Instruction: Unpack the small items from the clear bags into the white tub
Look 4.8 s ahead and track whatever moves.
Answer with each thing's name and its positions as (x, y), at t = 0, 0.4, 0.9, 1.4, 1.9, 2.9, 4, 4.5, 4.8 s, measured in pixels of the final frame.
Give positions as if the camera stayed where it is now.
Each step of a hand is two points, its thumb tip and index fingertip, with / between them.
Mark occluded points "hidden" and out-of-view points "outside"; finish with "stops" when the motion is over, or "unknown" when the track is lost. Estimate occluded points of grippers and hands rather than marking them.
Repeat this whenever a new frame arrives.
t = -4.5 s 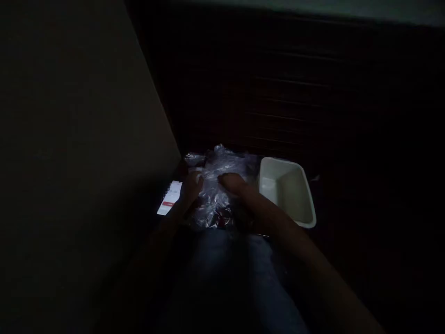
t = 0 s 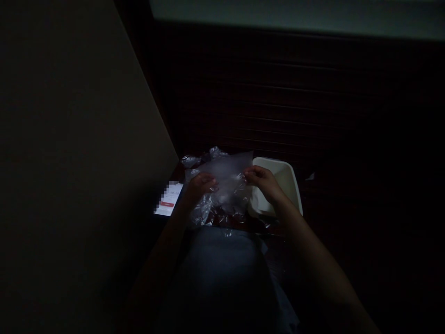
clear plastic bag: (230, 179) (230, 179) (228, 182) (226, 189) (227, 190) (230, 191) (223, 190) stops
left hand: (215, 182)/(212, 178) (211, 182)/(209, 178) (212, 184)/(211, 179) (204, 181)/(206, 176) (205, 186)/(208, 185) (223, 191)/(225, 185) (212, 180)/(208, 180) (212, 183)/(209, 178) (211, 187)/(211, 185)
right hand: (246, 174)/(244, 173) (248, 173)/(247, 171) (246, 173)/(245, 173) (249, 178)/(246, 177) (254, 172)/(249, 175) (240, 179)/(232, 173) (231, 186)/(231, 186) (235, 183)/(237, 180) (240, 183)/(240, 182)

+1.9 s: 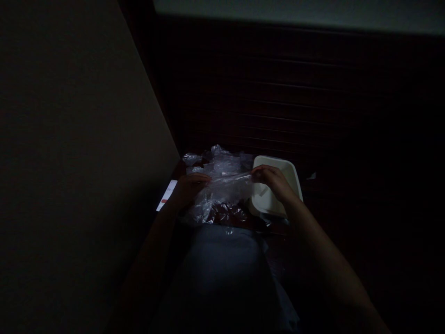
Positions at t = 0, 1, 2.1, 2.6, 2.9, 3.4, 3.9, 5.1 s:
clear plastic bag: (230, 188) (234, 189) (226, 188) (227, 188) (226, 186) (231, 183) (228, 198) (230, 192)
left hand: (208, 184)/(211, 182) (226, 189)/(228, 183) (215, 178)/(211, 178) (215, 181)/(212, 176) (214, 185)/(214, 183) (211, 186)/(218, 189) (214, 187)/(221, 191) (223, 190)/(220, 182)
right hand: (257, 170)/(253, 173) (243, 177)/(235, 170) (234, 184)/(233, 184) (238, 181)/(240, 178) (243, 181)/(242, 180) (256, 182)/(245, 164) (235, 190)/(229, 181) (237, 181)/(236, 183)

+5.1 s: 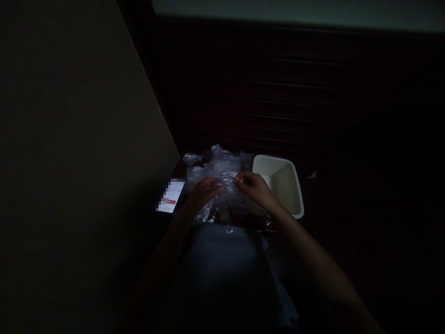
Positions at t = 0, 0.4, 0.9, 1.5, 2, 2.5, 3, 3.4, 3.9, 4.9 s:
clear plastic bag: (229, 192) (226, 195) (231, 193) (293, 181) (280, 183) (271, 180) (267, 182) stops
left hand: (222, 190)/(219, 182) (218, 188)/(216, 183) (219, 182)/(216, 180) (266, 172)/(260, 168) (269, 186)/(270, 185) (240, 173)/(239, 173) (232, 182)/(232, 182) (218, 184)/(220, 186) (209, 191)/(211, 191) (224, 177)/(216, 164)
right hand: (235, 181)/(235, 183) (233, 182)/(232, 178) (241, 180)/(242, 181) (278, 164)/(278, 166) (263, 171)/(261, 171) (258, 176)/(254, 174) (256, 186)/(254, 183) (260, 177)/(258, 174) (230, 183)/(228, 178) (232, 167)/(231, 171)

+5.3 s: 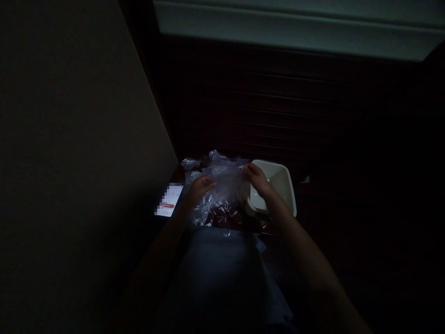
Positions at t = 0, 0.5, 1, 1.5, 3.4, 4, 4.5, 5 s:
clear plastic bag: (229, 186) (222, 187) (221, 188) (218, 193) (220, 177) (224, 179) (227, 187) (226, 195)
left hand: (216, 184)/(214, 183) (202, 175)/(202, 174) (204, 174)/(201, 186) (209, 172)/(215, 176) unknown
right hand: (243, 167)/(242, 171) (243, 175)/(241, 175) (238, 176)/(237, 169) (223, 182)/(223, 184) (235, 177)/(234, 177) (240, 183)/(237, 180) (248, 180)/(243, 179) (250, 181)/(244, 181)

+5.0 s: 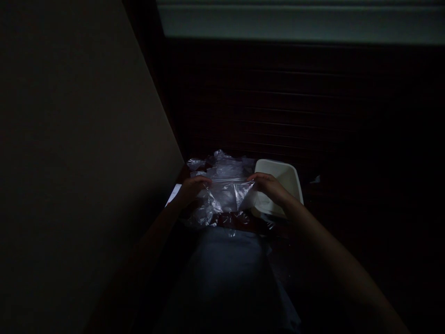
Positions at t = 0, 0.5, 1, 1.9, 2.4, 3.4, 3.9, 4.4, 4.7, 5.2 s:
clear plastic bag: (230, 195) (228, 192) (233, 198) (225, 193) (222, 194) (227, 194) (231, 197) (229, 194) (230, 195) (261, 183)
left hand: (208, 183)/(211, 183) (208, 187)/(210, 187) (228, 198)/(228, 189) (211, 181)/(211, 184) (219, 187)/(218, 183) (218, 191)/(217, 176) (221, 194)/(220, 188) (221, 193)/(219, 193) (224, 195)/(222, 194) (225, 195)/(224, 193)
right hand: (255, 181)/(248, 181) (247, 179)/(245, 175) (238, 184)/(232, 177) (240, 182)/(236, 176) (230, 192)/(225, 184) (235, 192)/(234, 194) (239, 192)/(237, 187) (237, 191)/(236, 183) (235, 189)/(233, 186) (269, 170)/(268, 171)

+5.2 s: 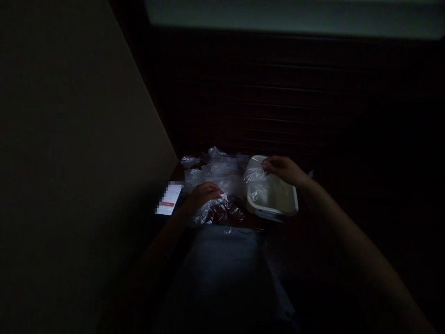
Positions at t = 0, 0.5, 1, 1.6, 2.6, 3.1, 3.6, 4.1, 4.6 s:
left hand: (220, 193)/(219, 191) (217, 192)/(214, 191) (216, 192)/(214, 192) (214, 193)/(212, 194) (200, 189)/(199, 188) (196, 189)/(194, 189) (195, 190)/(193, 189) (201, 186)/(199, 185) (191, 179)/(194, 180)
right hand: (263, 166)/(262, 167) (274, 172)/(270, 170) (263, 176)/(263, 172) (255, 184)/(256, 179) (219, 189)/(218, 184) (210, 196)/(210, 189) (212, 188)/(209, 185) (210, 193)/(206, 189) (215, 188)/(214, 173)

